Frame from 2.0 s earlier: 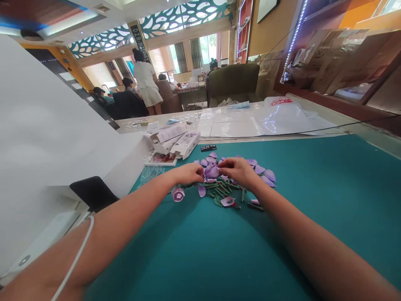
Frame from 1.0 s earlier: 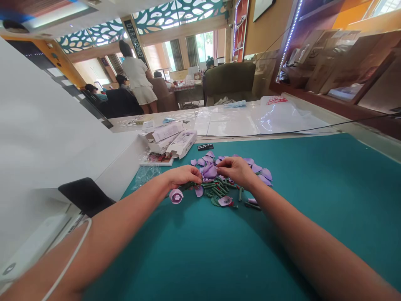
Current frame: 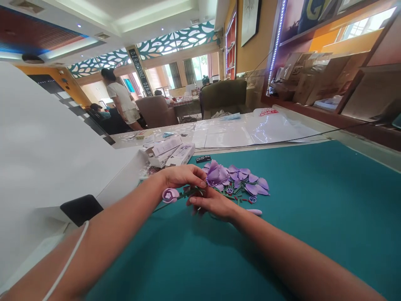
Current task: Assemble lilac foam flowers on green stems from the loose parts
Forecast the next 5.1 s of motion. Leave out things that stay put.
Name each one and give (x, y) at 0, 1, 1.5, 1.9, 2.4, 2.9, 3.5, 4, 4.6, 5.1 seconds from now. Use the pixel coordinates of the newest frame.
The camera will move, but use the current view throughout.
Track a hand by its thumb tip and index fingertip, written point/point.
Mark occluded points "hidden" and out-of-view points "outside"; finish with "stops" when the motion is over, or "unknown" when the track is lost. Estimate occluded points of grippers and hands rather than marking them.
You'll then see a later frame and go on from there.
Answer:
lilac flower with pink bud on green stem: (214, 173) (219, 174) (211, 170) (197, 168) (200, 171) (200, 174) (202, 174) (201, 174) (201, 175) (203, 178)
lilac petal: hidden hidden hidden hidden hidden (253, 178) (227, 166) (212, 171) (203, 179) (203, 180)
left hand: (206, 188)/(205, 187) (212, 186)/(212, 172) (201, 179)/(202, 186) (190, 177)/(190, 182) (193, 181)/(194, 178) (198, 184)/(197, 175) (199, 183)/(198, 175) (199, 184)/(201, 179) (201, 186)/(203, 180) (201, 187)/(204, 182)

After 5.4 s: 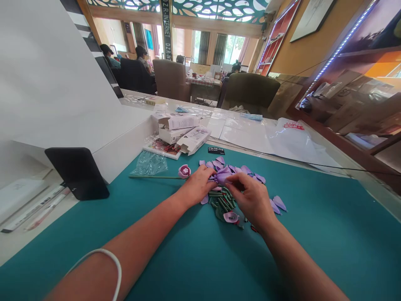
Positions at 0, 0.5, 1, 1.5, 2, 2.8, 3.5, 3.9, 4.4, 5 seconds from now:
lilac petal: hidden hidden hidden hidden hidden (263, 200) (251, 177) (253, 168) (249, 164) (234, 170)
left hand: (215, 183)/(218, 178) (215, 184)/(217, 179) (214, 186)/(217, 181) (214, 182)/(215, 179) (216, 182)/(216, 178) (213, 181)/(211, 177) (211, 179)/(211, 174) (212, 176)/(212, 172) (211, 178)/(211, 168) (213, 178)/(214, 168)
right hand: (228, 184)/(226, 183) (227, 184)/(225, 185) (225, 185)/(223, 186) (237, 174)/(239, 182) (244, 169)/(243, 175) (268, 202)/(265, 201) (252, 177)/(248, 174) (255, 164)/(250, 175) (250, 166)/(251, 175) (238, 176)/(238, 180)

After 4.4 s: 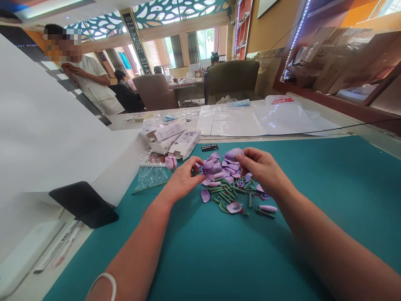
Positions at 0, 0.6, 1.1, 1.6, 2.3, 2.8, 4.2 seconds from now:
lilac petal: (233, 154) (220, 164) (221, 166) stops
right hand: (234, 156)/(238, 163) (225, 168)/(227, 172) (224, 171)/(235, 177) (226, 172)/(234, 177) (225, 174)/(232, 179) (223, 175)/(231, 181) (221, 174)/(230, 179)

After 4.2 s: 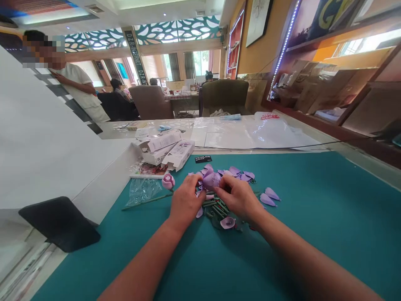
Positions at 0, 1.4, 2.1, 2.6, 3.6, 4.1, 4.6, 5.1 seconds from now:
lilac flower with pink bud on green stem: (210, 178) (210, 178) (212, 181) (213, 186) (210, 184) stops
left hand: (201, 190)/(203, 181) (203, 189)/(200, 181) (204, 195)/(205, 186) (205, 198)/(206, 191) (205, 197)/(204, 191) stops

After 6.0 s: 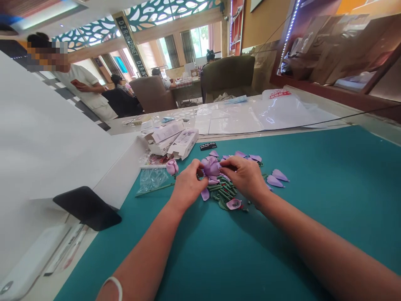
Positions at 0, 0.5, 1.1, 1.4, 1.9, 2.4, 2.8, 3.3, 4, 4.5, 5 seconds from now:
lilac petal: (280, 175) (280, 175) (280, 175) (280, 175) (280, 175) (278, 173) (270, 160) (233, 148) (216, 164) stops
left hand: (205, 178)/(204, 172) (200, 176)/(207, 169) (198, 177)/(206, 167) (199, 176)/(206, 168) (198, 174)/(202, 169) (198, 175)/(201, 176) (199, 176)/(202, 168) (205, 173)/(205, 165) (203, 173)/(204, 164) (204, 174)/(205, 164) (205, 175)/(207, 166)
right hand: (221, 168)/(218, 168) (223, 166)/(219, 166) (222, 167)/(217, 169) (222, 168)/(217, 169) (258, 150)/(253, 147) (276, 175)/(275, 171) (268, 160)/(271, 159) (237, 150)/(244, 153) (223, 171)/(231, 178) (219, 174)/(224, 180) (220, 173)/(226, 179)

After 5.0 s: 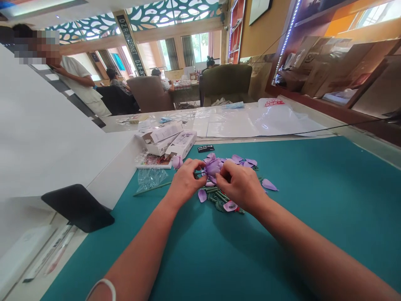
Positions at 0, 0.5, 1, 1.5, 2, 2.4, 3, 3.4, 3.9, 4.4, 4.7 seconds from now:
lilac petal: (269, 185) (269, 185) (269, 185) (269, 185) (269, 185) (265, 179) (239, 157) (227, 166) (216, 171) stops
left hand: (204, 177)/(206, 168) (205, 177)/(206, 168) (206, 178)/(206, 171) (206, 177)/(206, 168) (205, 175)/(203, 168) (203, 175)/(201, 168) (201, 175)/(200, 166) (200, 173)/(198, 164) (202, 174)/(200, 165) stops
right hand: (220, 174)/(225, 180) (220, 173)/(225, 180) (220, 173)/(225, 180) (221, 167)/(227, 174) (266, 182)/(264, 176) (265, 181)/(267, 179) (240, 156)/(245, 160) (233, 173)/(243, 181) (221, 180)/(230, 185) (220, 180)/(227, 185) (224, 175)/(229, 182)

